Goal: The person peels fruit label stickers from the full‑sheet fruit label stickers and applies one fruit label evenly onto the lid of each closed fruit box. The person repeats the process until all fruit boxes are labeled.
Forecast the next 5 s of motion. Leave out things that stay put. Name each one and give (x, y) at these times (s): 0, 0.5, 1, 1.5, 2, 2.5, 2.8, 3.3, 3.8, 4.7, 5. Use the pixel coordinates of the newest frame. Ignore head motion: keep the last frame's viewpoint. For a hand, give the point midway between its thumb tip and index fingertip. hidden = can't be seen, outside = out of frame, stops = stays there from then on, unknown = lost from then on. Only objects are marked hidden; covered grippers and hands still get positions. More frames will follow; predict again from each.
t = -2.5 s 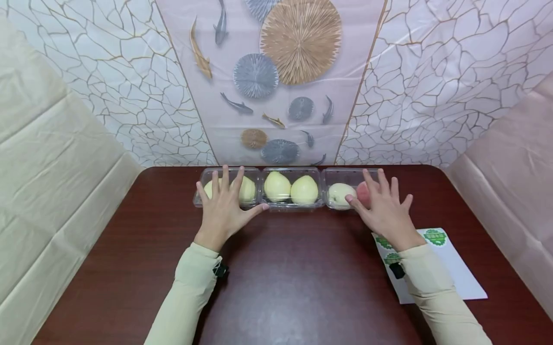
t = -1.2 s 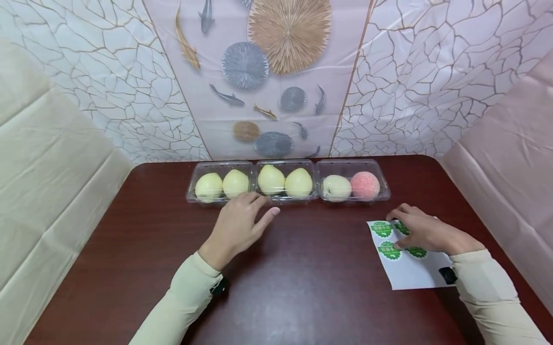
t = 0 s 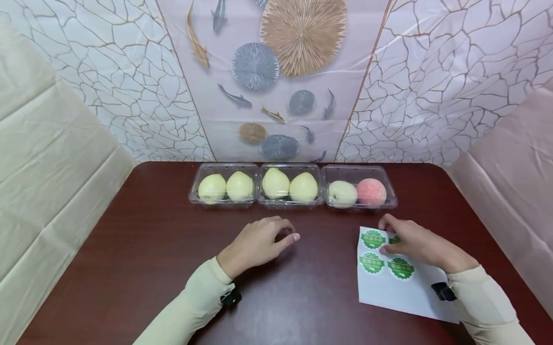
clear box with two yellow pears: (224, 184) (224, 184) (224, 184) (224, 184) (224, 184) (213, 184) (210, 183) (205, 183) (195, 183) (181, 182) (179, 182)
clear box with two yellow pears: (289, 184) (289, 184) (289, 184) (289, 184) (289, 184) (278, 182) (275, 181) (270, 177) (261, 176) (246, 177) (245, 176)
clear box with a pale and a pink fruit: (359, 188) (359, 188) (359, 188) (359, 188) (358, 187) (345, 186) (341, 186) (335, 186) (325, 184) (310, 186) (310, 186)
white sheet of green label stickers: (406, 273) (379, 270) (393, 265) (402, 263) stops
round green fruit label sticker: (373, 240) (347, 236) (360, 237) (371, 232) stops
left hand: (302, 233) (310, 234) (309, 233) (311, 227) (294, 200) (281, 197) (277, 195) (270, 191) (260, 188) (276, 195) (285, 193)
right hand: (383, 242) (357, 240) (369, 239) (391, 223) (391, 183) (373, 183) (369, 183) (368, 180) (357, 181) (342, 188) (340, 182)

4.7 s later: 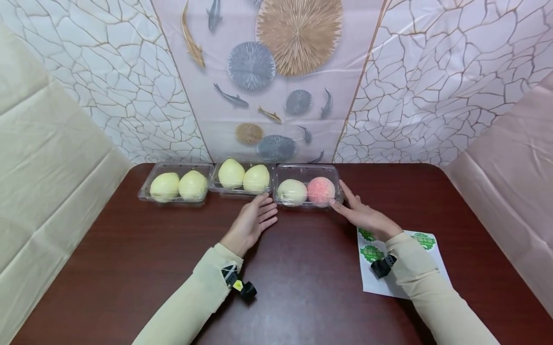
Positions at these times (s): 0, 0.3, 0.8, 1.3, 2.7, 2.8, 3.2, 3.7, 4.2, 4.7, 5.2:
clear box with a pale and a pink fruit: (308, 187) (309, 186) (309, 186) (307, 186) (296, 227) (294, 228) (292, 232) (291, 242) (285, 254) (291, 252) (291, 252)
left hand: (274, 196) (282, 194) (289, 191) (287, 196) (279, 202) (277, 203) (271, 207) (275, 212) (284, 288) (286, 299) (288, 296)
right hand: (340, 189) (338, 182) (326, 161) (324, 166) (313, 200) (312, 202) (309, 206) (310, 217) (307, 224) (334, 228) (368, 254)

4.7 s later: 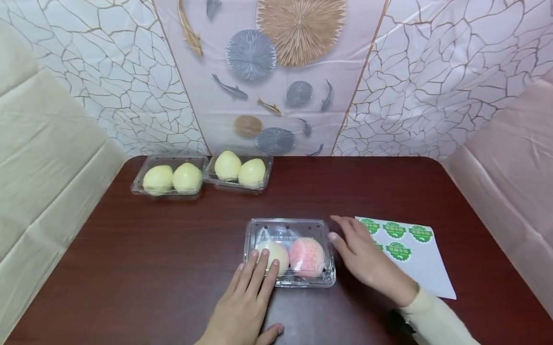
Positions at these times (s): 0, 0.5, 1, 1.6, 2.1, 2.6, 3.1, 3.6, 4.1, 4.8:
white sheet of green label stickers: (402, 256) (402, 255) (381, 289) (380, 299) (380, 299) (390, 274) (332, 284) (308, 279) (307, 288) (298, 296)
round green fruit label sticker: (369, 226) (368, 224) (357, 248) (354, 259) (359, 257) (386, 230) (342, 233) (314, 238) (305, 245) (304, 261)
left hand: (286, 292) (288, 289) (288, 291) (286, 291) (287, 289) (283, 278) (294, 266) (302, 268) (306, 266) (305, 271)
right hand: (334, 223) (367, 247) (358, 254) (364, 260) (372, 263) (390, 239) (346, 249) (323, 252) (318, 266) (312, 287)

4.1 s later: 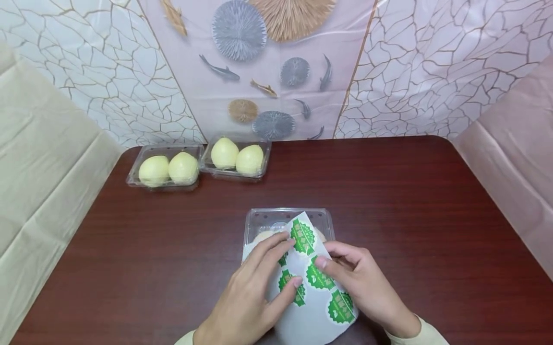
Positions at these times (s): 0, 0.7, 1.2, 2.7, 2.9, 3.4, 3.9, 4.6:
white sheet of green label stickers: (304, 283) (293, 291) (291, 294) (366, 207) stops
round green fruit label sticker: (302, 237) (301, 254) (294, 253) (280, 229) (288, 224) (293, 222) (302, 231) (304, 259)
left hand: (303, 259) (301, 265) (293, 263) (279, 240) (292, 251) (304, 265) (308, 265) (288, 254)
right hand: (317, 258) (310, 280) (309, 281) (321, 247) (316, 253) (316, 253) (319, 250) (325, 262)

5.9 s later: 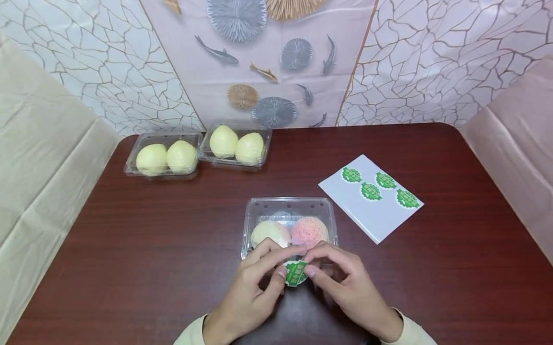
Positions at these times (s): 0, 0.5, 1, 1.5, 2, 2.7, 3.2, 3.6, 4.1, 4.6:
round green fruit label sticker: (295, 272) (300, 251) (301, 248) (296, 240) (292, 230) stops
left hand: (298, 257) (289, 244) (289, 253) (285, 245) (284, 239) (289, 240) stops
right hand: (311, 264) (319, 254) (318, 253) (315, 245) (314, 234) (306, 244) (300, 244) stops

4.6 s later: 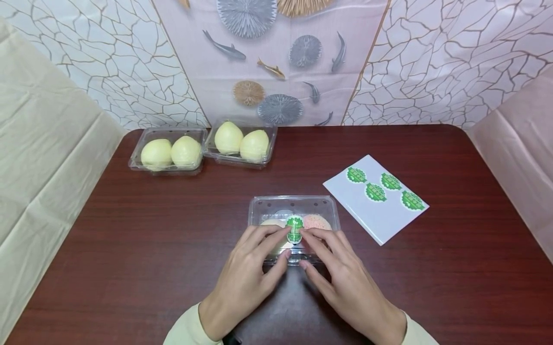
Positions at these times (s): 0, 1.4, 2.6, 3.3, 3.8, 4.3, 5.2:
clear box with a pale and a pink fruit: (294, 230) (294, 230) (295, 231) (295, 221) (312, 179) (320, 159) (323, 156)
round green fruit label sticker: (295, 229) (295, 227) (294, 227) (294, 217) (314, 172) (321, 153) (323, 148)
left hand: (295, 239) (296, 237) (273, 225) (273, 217) (287, 177) (296, 158) (309, 161)
right hand: (305, 245) (303, 242) (332, 227) (325, 218) (344, 179) (355, 160) (357, 153)

